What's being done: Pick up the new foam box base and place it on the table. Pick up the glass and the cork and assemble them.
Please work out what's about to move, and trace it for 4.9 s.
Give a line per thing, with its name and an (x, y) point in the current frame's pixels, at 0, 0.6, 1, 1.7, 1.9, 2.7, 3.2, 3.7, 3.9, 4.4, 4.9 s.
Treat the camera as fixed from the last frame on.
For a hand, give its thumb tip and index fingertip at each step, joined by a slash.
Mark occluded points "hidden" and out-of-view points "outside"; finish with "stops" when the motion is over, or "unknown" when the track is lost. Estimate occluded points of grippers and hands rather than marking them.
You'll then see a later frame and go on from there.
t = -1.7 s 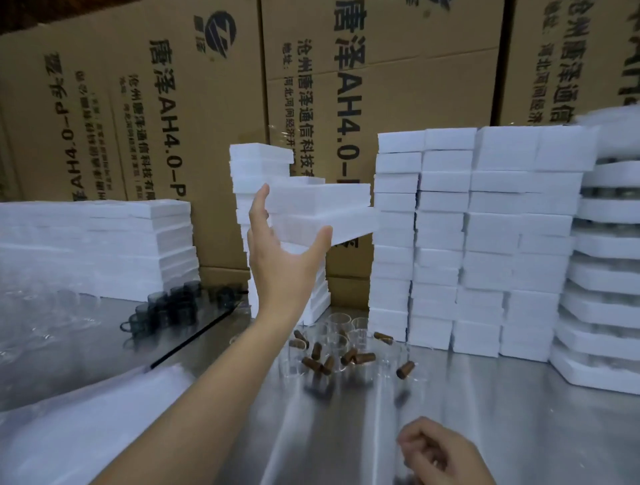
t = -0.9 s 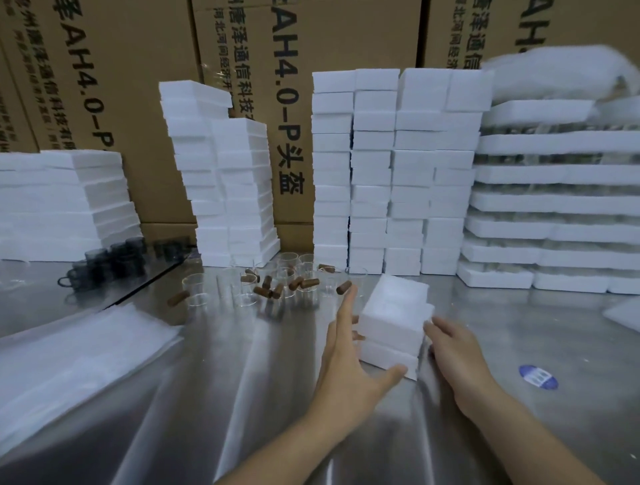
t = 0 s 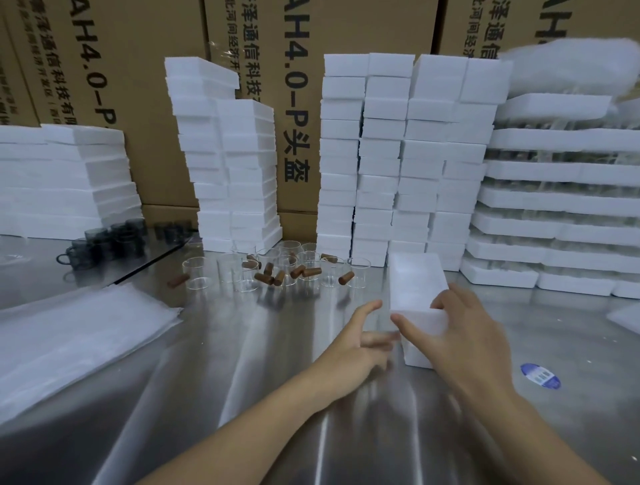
white foam box base: (418, 290) (325, 359) (323, 363) (327, 369) (338, 371) (320, 357) (336, 360) (352, 384) (377, 398) stops
clear bubble wrap bag: (80, 340) (46, 347) (44, 343) (116, 274) (203, 303) (232, 333) stops
glass cup with brown wooden handle: (195, 273) (195, 273) (195, 273) (195, 273) (195, 273) (195, 273) (192, 272) (291, 268) (352, 265) (370, 268) (373, 242)
left hand: (377, 359)/(384, 304) (132, 308)/(112, 299) (108, 309)/(97, 305) (155, 244)/(168, 212) (246, 270)/(262, 238) (185, 274)/(170, 275) (181, 273)/(168, 284) (297, 296)/(302, 300) (347, 293)/(355, 297) (372, 303)/(372, 299) (368, 290)/(367, 281)
right hand: (396, 315)/(430, 317) (358, 389)/(364, 361) (366, 391)/(355, 359) (375, 389)/(351, 355) (389, 383)/(362, 359) (363, 368)/(357, 351) (368, 342)/(368, 353) (368, 345)/(372, 356) (363, 335)/(358, 331) (363, 321)/(360, 323) (369, 307)/(364, 298)

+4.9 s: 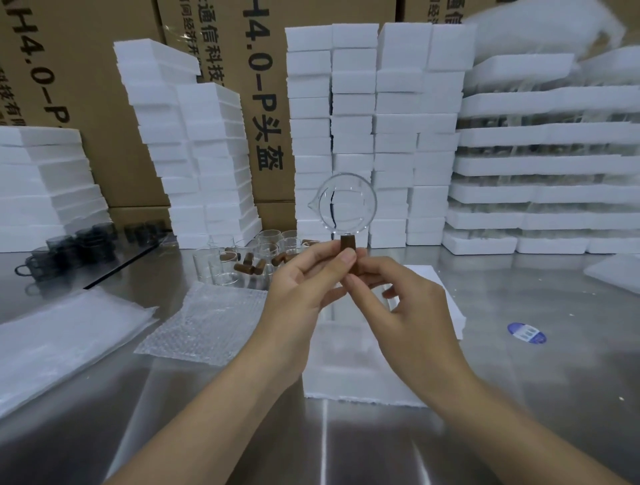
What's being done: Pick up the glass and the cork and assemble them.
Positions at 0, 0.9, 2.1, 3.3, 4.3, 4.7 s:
glass cup with brown wooden handle: (346, 204) (331, 210) (350, 211) (355, 213) (358, 237) (354, 238)
left hand: (347, 260)/(347, 253) (346, 255)/(344, 246) (349, 256)/(349, 254) (326, 228)/(371, 249) (324, 233)/(372, 260) (320, 246)/(329, 260)
right hand: (349, 276)/(343, 267) (352, 278)/(346, 267) (354, 274)/(332, 279) (358, 274)/(388, 207) (360, 263)/(383, 215) (389, 234)/(376, 238)

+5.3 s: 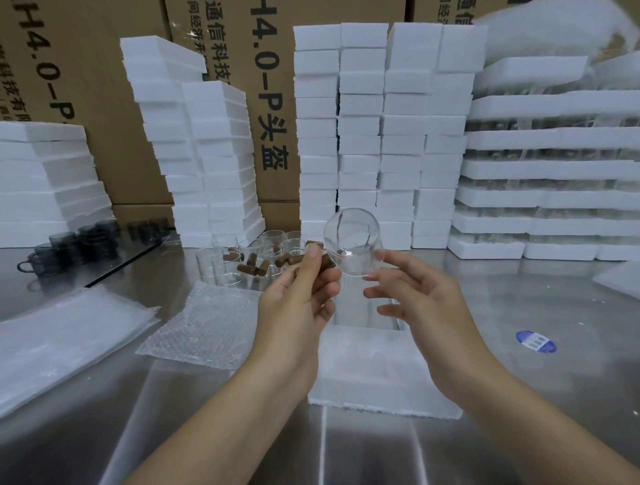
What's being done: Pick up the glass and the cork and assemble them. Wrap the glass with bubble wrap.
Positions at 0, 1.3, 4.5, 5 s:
clear bubble wrap bag: (208, 326) (215, 324) (373, 285) (373, 289)
glass cup with brown wooden handle: (352, 241) (389, 244) hidden (349, 260)
left hand: (320, 249)/(332, 261) (277, 313)/(268, 324) (348, 273)/(331, 240) (343, 269)/(329, 235)
right hand: (381, 273)/(373, 251) (388, 270)/(370, 285) unknown

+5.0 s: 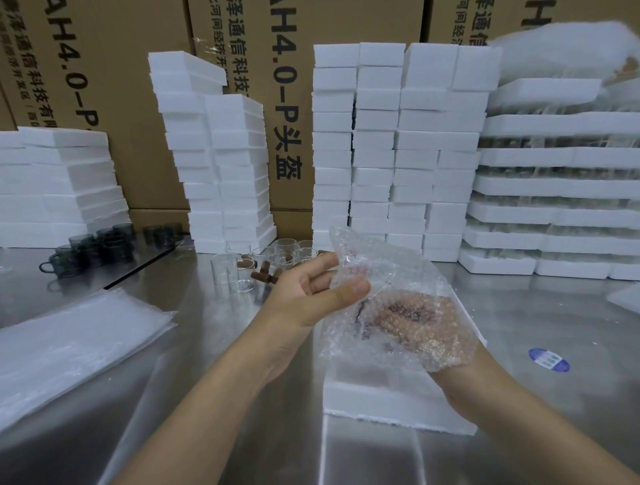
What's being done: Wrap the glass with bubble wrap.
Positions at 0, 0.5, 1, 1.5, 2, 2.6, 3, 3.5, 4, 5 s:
clear bubble wrap bag: (395, 304) (374, 284) (376, 292) (345, 285) (346, 277) (359, 263) (363, 276) (392, 274) (373, 276) (343, 298)
glass cup with brown wooden handle: (368, 273) (351, 256) (344, 267) (331, 264) (329, 258) (319, 254) (328, 258) (350, 271) (351, 272) (346, 283)
left hand: (364, 283)/(346, 248) (342, 252)/(349, 253) (338, 253)/(363, 263) (310, 245)/(335, 247) (309, 244)/(325, 247) (304, 242)/(311, 243) (319, 245)/(330, 248) (348, 264)/(349, 264) (354, 269)/(343, 261) (339, 262)/(364, 274)

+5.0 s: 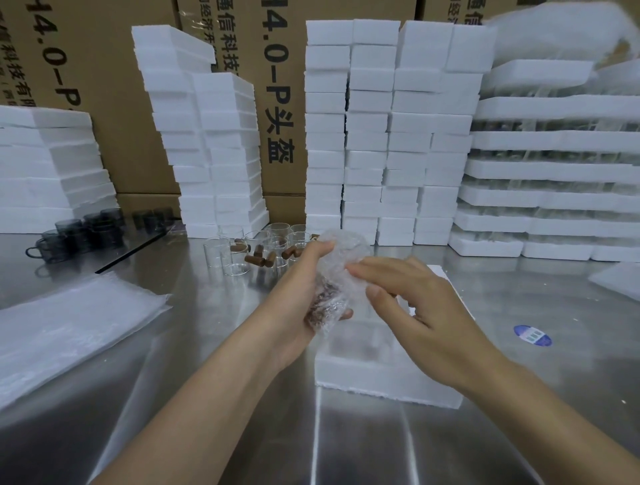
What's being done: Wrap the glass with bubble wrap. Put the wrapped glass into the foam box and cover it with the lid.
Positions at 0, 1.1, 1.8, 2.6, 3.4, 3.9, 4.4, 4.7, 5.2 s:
white foam box base: (385, 368) (385, 368) (385, 368) (385, 368) (382, 354) (372, 341) (370, 346) stops
white foam box lid: (438, 285) (438, 285) (438, 285) (438, 285) (419, 287) (387, 222) (379, 245) (376, 275) (370, 302)
clear bubble wrap bag: (338, 277) (368, 275) (371, 312) (363, 322) (361, 324) (355, 315) (355, 313) (355, 313) hidden
glass cup with brown wooden handle: (341, 262) (358, 273) (363, 313) (353, 322) (348, 323) (342, 312) (340, 312) (340, 312) hidden
left hand: (334, 242)/(358, 254) (372, 280)/(360, 247) (342, 271)/(346, 284) (374, 328)/(361, 307) (366, 340)/(357, 295) (359, 323)/(345, 274) (345, 268)/(312, 204) (342, 296)/(322, 235) (328, 330)/(321, 274)
right hand: (368, 286)/(344, 270) (384, 290)/(394, 294) (390, 317)/(410, 323) (379, 331)/(384, 325) (426, 310)/(427, 313) (409, 268)/(415, 250) (444, 229)/(416, 239) (425, 258)/(423, 287) (414, 272)/(416, 306)

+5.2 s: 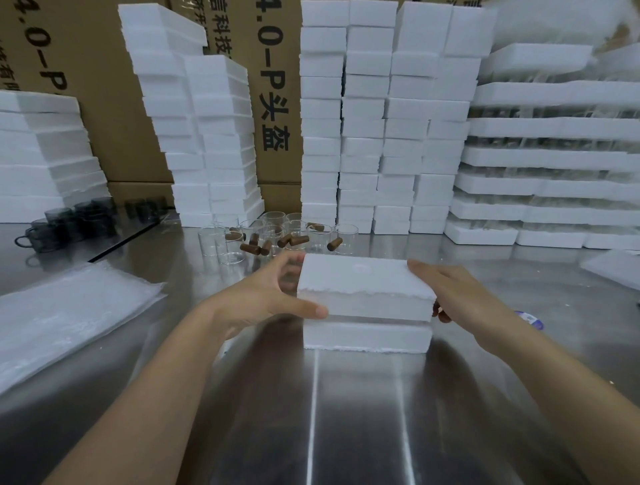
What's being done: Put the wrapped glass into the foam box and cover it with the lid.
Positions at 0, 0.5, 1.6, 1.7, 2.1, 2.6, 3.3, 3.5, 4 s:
white foam box base: (367, 334) (367, 334) (365, 332) (365, 332) (365, 332) (362, 329) (340, 317) (364, 340) (386, 361)
white foam box lid: (366, 287) (367, 287) (368, 291) (368, 291) (367, 293) (366, 290) (367, 284) (362, 276) (385, 293)
left hand: (324, 316)/(317, 261) (328, 321)/(317, 260) (327, 272)/(333, 269) (328, 274)/(333, 272) (324, 275)/(333, 272) (331, 269)/(334, 278) (328, 234)/(288, 213) (353, 245)/(315, 231) (379, 270)/(348, 239)
right hand: (410, 258)/(412, 292) (413, 257)/(403, 283) (401, 270)/(394, 284) (399, 270)/(394, 284) (397, 272)/(388, 283) (398, 270)/(390, 284) (388, 273)/(367, 278) (380, 261)/(371, 243) (386, 271)/(374, 263)

